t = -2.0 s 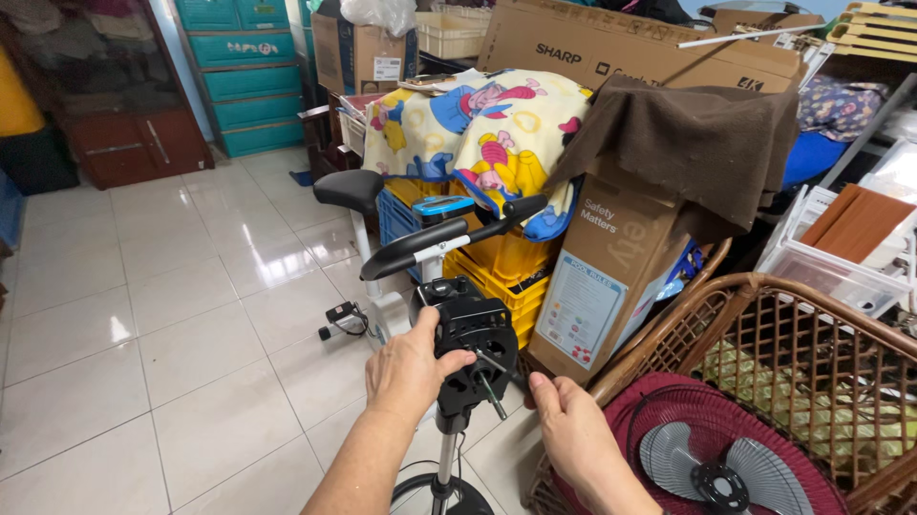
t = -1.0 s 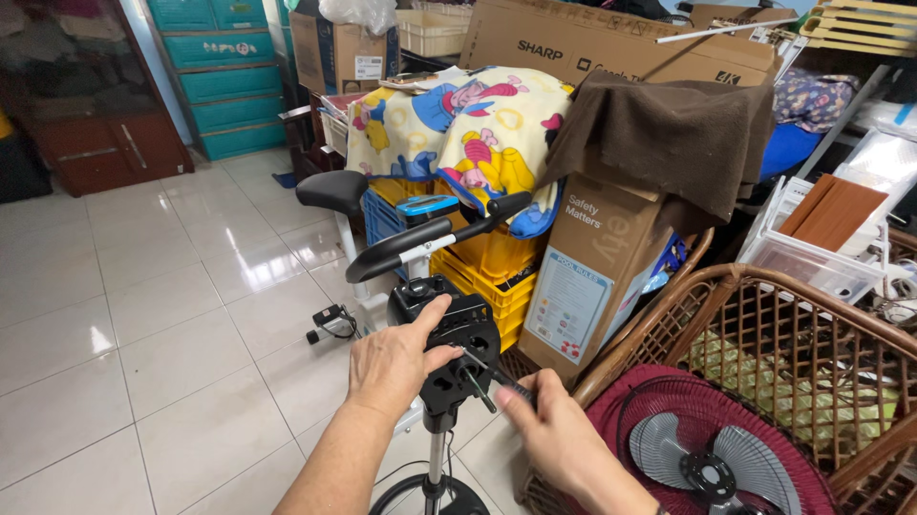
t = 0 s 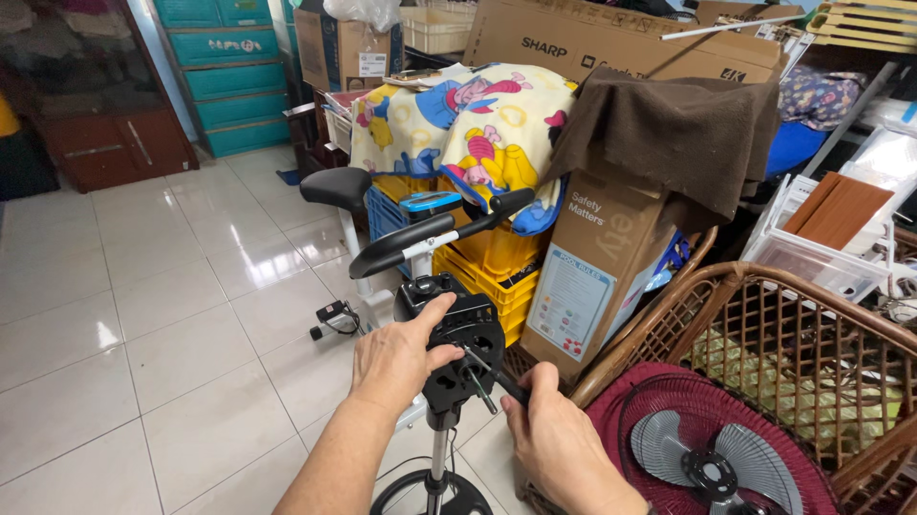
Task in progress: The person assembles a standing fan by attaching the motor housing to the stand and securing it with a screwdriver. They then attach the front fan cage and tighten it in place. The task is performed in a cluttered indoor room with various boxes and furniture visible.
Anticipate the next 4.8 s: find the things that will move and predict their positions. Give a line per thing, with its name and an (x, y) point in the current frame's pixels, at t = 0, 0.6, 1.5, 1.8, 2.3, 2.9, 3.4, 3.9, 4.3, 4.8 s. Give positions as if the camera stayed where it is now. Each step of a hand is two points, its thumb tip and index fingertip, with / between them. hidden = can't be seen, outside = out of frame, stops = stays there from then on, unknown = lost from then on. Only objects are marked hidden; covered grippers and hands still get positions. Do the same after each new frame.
black-handled screwdriver: (506, 382) (505, 378) (492, 362) (510, 377) (496, 370) (507, 378) (502, 367) (546, 351) (508, 343) (504, 337)
left hand: (461, 356)/(450, 295) (463, 356)/(451, 295) (467, 355)/(452, 295) (466, 351)/(450, 293) (464, 353)/(448, 294) (464, 352)/(448, 291) (461, 354)/(447, 295) (460, 377)/(403, 298) (447, 366)/(401, 326) (442, 360)/(399, 327)
right hand: (506, 399)/(532, 392) (507, 393)/(532, 392) (508, 370)/(529, 381) (515, 396)/(532, 375) (510, 380)/(528, 383) (506, 398)/(531, 375) (520, 364)/(540, 382) (521, 375)/(527, 355) (498, 352)/(491, 343) (491, 348)/(491, 342)

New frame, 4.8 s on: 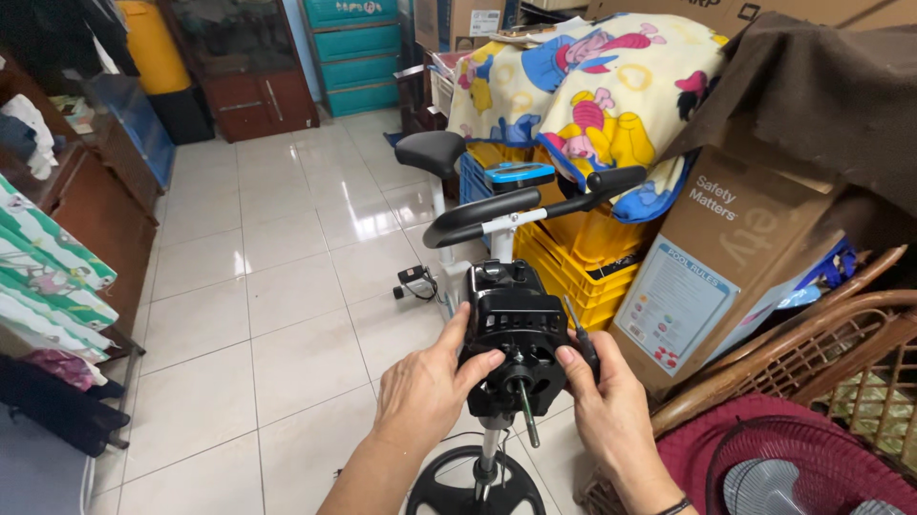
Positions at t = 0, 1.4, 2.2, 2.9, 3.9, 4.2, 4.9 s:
black-handled screwdriver: (583, 342) (573, 394) (571, 382) (551, 372) (558, 382) (552, 367) (550, 369)
black standing fan with bare motor head: (514, 343) (531, 340) (534, 336) (524, 331) stops
left hand: (498, 356)/(458, 305) (516, 346)/(473, 307) (514, 342)/(473, 304) (508, 342)/(469, 303) stops
right hand: (563, 352)/(565, 344) (571, 420)/(583, 391) (595, 430)/(601, 400) (556, 397)/(582, 392) (554, 407)/(591, 397) (557, 390)/(602, 403) (554, 386)/(597, 403)

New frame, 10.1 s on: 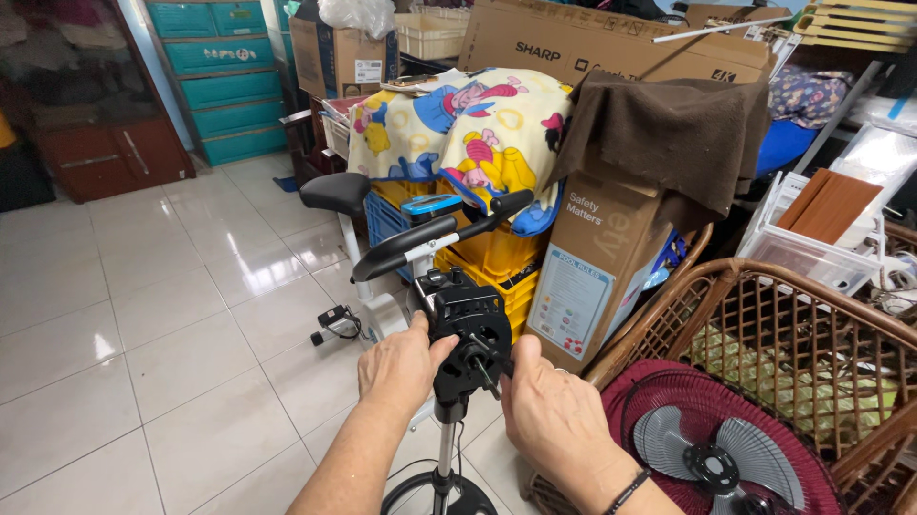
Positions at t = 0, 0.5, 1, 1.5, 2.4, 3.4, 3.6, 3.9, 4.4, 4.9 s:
black-handled screwdriver: (500, 360) (499, 356) (493, 357) (493, 362) (494, 368) (483, 462) (467, 472) (473, 462) (525, 446) (526, 388)
black standing fan with bare motor head: (467, 329) (468, 327) (468, 327) (467, 329) (466, 337) (445, 343) (445, 343) (445, 343) (458, 350) (461, 330)
left hand: (453, 340)/(421, 328) (455, 339)/(420, 322) (454, 341)/(421, 325) (454, 343)/(419, 324) (450, 353)/(421, 333) (414, 431)/(459, 441) (427, 434)/(467, 442) (435, 439)/(464, 444) (467, 351)/(444, 292) (470, 310)/(451, 287)
right hand: (499, 377)/(523, 364) (500, 372)/(525, 361) (491, 372)/(520, 367) (488, 380)/(523, 376) (499, 385)/(520, 391) (455, 474)/(455, 462) (448, 488)/(451, 467) (455, 487)/(458, 468) (503, 459)/(502, 457) (504, 399)/(500, 396)

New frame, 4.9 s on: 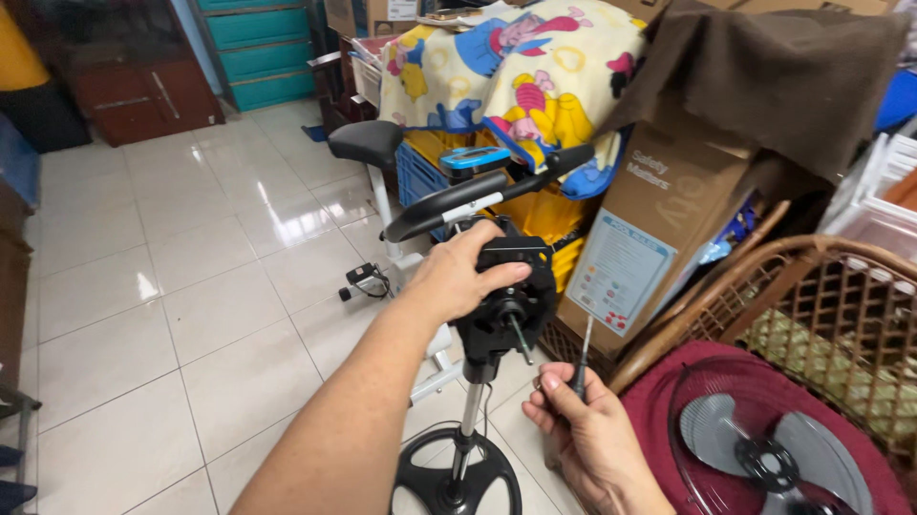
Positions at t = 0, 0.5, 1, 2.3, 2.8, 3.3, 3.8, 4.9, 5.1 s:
black-handled screwdriver: (580, 369) (572, 328) (577, 313) (565, 308) (539, 351) (539, 343) (541, 337) (547, 334) (548, 332)
black standing fan with bare motor head: (507, 295) (515, 273) stops
left hand: (524, 273)/(501, 244) (533, 247)/(507, 221) (539, 246)/(512, 218) stops
right hand: (553, 378)/(548, 374) (545, 335)/(538, 329) (531, 318)/(543, 315) (524, 311)/(538, 312) (533, 373)/(548, 340) (532, 364)/(550, 329) (544, 357)/(562, 346) (548, 351)/(565, 333) (546, 346)/(563, 331)

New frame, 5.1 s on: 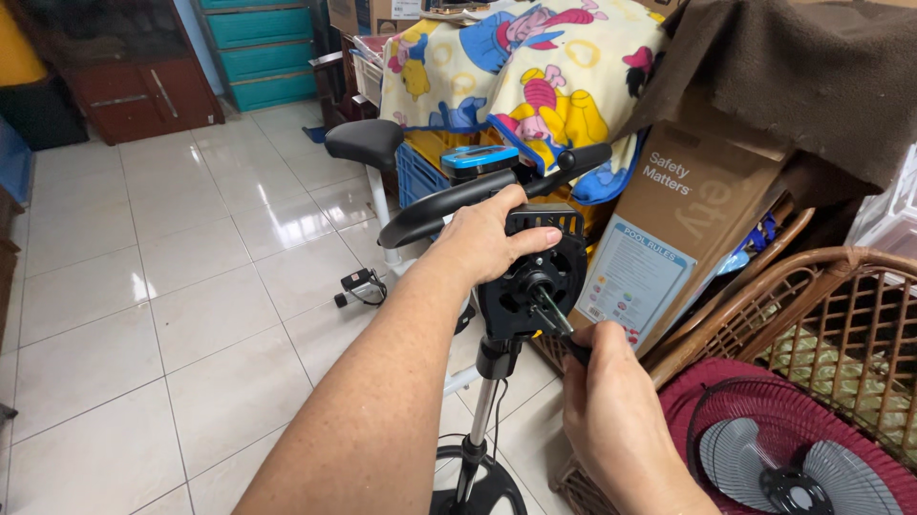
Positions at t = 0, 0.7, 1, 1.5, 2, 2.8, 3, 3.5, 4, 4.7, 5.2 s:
right hand: (567, 360)/(587, 342) (574, 348)/(595, 344) (564, 365)/(607, 346) (562, 354)/(599, 351) (570, 346)/(605, 364) (572, 358)/(605, 361) (578, 350)/(611, 367) (575, 355)/(612, 362) (573, 357)/(604, 354) (575, 354)/(611, 356) (576, 360)/(611, 357)

